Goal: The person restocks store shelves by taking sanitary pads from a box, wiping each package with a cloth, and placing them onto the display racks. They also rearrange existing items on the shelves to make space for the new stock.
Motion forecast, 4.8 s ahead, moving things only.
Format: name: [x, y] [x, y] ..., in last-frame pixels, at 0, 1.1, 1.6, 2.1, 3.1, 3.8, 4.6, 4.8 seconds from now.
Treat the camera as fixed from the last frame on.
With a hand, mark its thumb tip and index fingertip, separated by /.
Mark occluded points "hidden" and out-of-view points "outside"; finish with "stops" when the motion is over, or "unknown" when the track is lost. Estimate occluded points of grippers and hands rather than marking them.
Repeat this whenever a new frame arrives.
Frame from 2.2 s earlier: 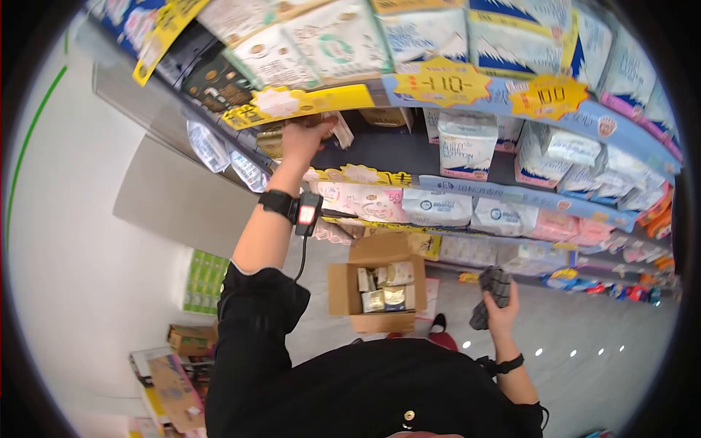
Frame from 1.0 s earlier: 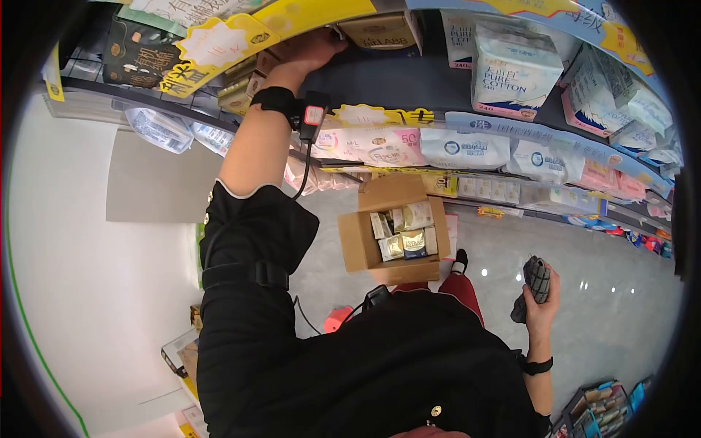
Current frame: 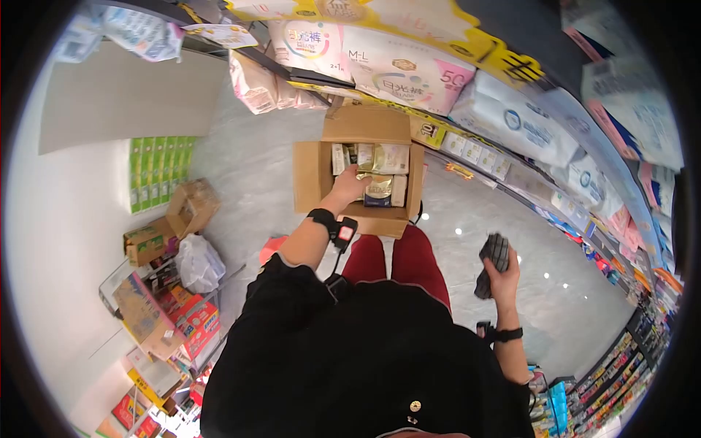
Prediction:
gray checked cloth: [493, 261] [336, 248] [442, 305] [326, 383] [458, 376] [475, 429] [455, 435] [488, 401]
gold and navy sanitary pad pack: [378, 189] [328, 240] [348, 315] [330, 320] [440, 408] [461, 384] [448, 391] [445, 392]
left hand: [370, 179]/[354, 167] [308, 220]/[349, 209] [276, 322]/[351, 286] [354, 371]/[371, 342] [422, 400]/[426, 406] [459, 377]/[480, 353] [455, 366]/[475, 351] [458, 384]/[476, 369]
right hand: [487, 261]/[502, 244] [327, 279]/[328, 231] [450, 305]/[471, 284] [331, 381]/[320, 392] [454, 389]/[454, 361] [451, 426]/[491, 434] [427, 435]/outside [493, 416]/[521, 385]

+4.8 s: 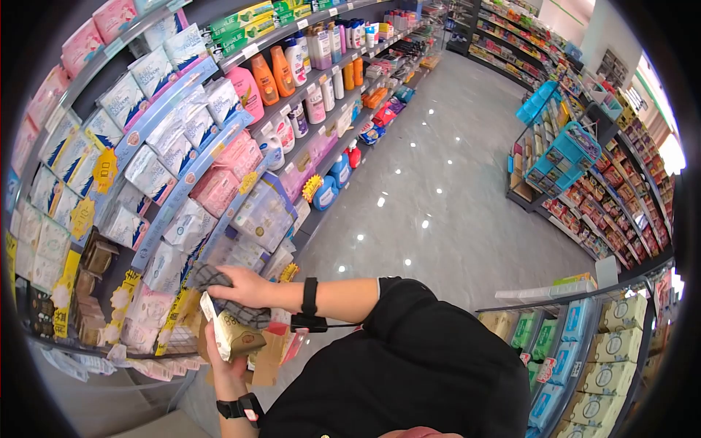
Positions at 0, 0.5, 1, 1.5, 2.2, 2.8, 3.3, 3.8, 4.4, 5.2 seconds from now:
gray checked cloth: [230, 296] [221, 298] [229, 337] [223, 339] [244, 304] [177, 321] [173, 315] [201, 268] [195, 281] [219, 277]
gold and navy sanitary pad pack: [231, 330] [200, 319] [200, 350] [213, 379] [254, 348] [169, 331] [101, 320] [90, 286] [91, 291] [102, 264]
left hand: [206, 320]/[221, 306] [177, 325]/[189, 305] [181, 359]/[189, 340] [195, 389]/[197, 365] [228, 343]/[242, 329] [162, 344]/[167, 339] [99, 320]/[91, 323] [87, 279]/[78, 280] [95, 286]/[79, 297] [102, 264]/[88, 270]
right hand: [211, 295]/[209, 274] [225, 316]/[207, 284] [239, 338]/[206, 325] [224, 347]/[194, 321] [239, 306]/[219, 302] [183, 328]/[157, 307] [182, 322]/[159, 306] [205, 273]/[192, 254] [201, 287]/[184, 270] [224, 284]/[206, 265]

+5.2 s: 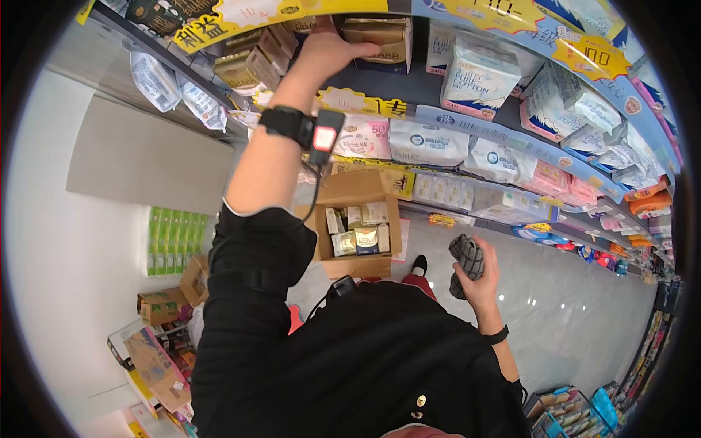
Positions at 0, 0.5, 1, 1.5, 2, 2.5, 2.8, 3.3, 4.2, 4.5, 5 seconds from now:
gray checked cloth: [466, 262] [467, 267] [468, 265] [465, 264] [466, 269] [462, 267] [466, 270] [458, 266] [457, 264] [468, 286] [452, 291]
gold and navy sanitary pad pack: hidden hidden hidden hidden [318, 33] [393, 59] [402, 58] [402, 59] hidden hidden hidden
gold and navy sanitary pad pack: [372, 42] [399, 61] [404, 55] [399, 52] [399, 52] hidden hidden hidden hidden hidden hidden
left hand: [377, 44]/[336, 17] [379, 63]/[392, 50] [374, 64]/[382, 45] [306, 20]/[306, 3] [290, 46]/[281, 13] [393, 62]/[402, 31] [391, 69]/[422, 23] [395, 69]/[421, 18] [338, 241]/[333, 238] [363, 238]/[354, 237] [365, 234]/[360, 235]
right hand: [458, 266]/[476, 239] [460, 272]/[476, 245] [462, 269]/[478, 243] [459, 268]/[475, 241] [460, 272]/[478, 246] [455, 271]/[470, 244] [458, 274]/[476, 248] [450, 269]/[465, 243] [452, 268]/[456, 243] [464, 288]/[471, 265] [447, 294]/[454, 270]

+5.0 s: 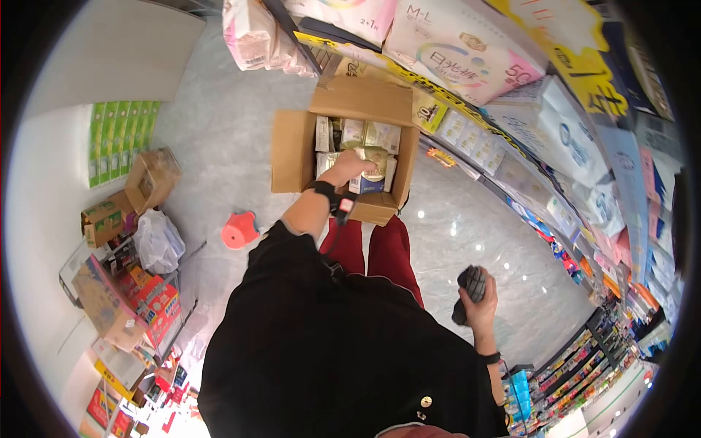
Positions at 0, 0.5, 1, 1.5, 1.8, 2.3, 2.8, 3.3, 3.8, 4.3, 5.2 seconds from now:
gray checked cloth: [470, 291] [408, 252] [368, 367] [501, 437] [460, 398] [422, 376] [239, 385] [205, 370] [173, 371] [163, 340] [181, 346]
gold and navy sanitary pad pack: [371, 170] [376, 237] [411, 276] [458, 412] [429, 393] [355, 418] [234, 396] [177, 374] [167, 357] [163, 374] [158, 396]
left hand: [373, 172]/[363, 168] [347, 207]/[401, 202] [380, 279]/[430, 282] [450, 431]/[476, 393] [431, 412]/[439, 390] outside/[366, 415] [238, 412]/[234, 390] [170, 370]/[158, 357] [170, 362]/[157, 340] [165, 380]/[146, 353] [174, 399]/[141, 380]
right hand: [463, 292]/[481, 269] [378, 266]/[421, 209] [353, 363]/[349, 386] outside/[528, 429] [456, 401]/[458, 388] [434, 400]/[419, 356] [233, 402]/[221, 370] [170, 369]/[172, 349] [164, 374]/[149, 361] [140, 343]/[147, 326] [166, 350]/[165, 337]

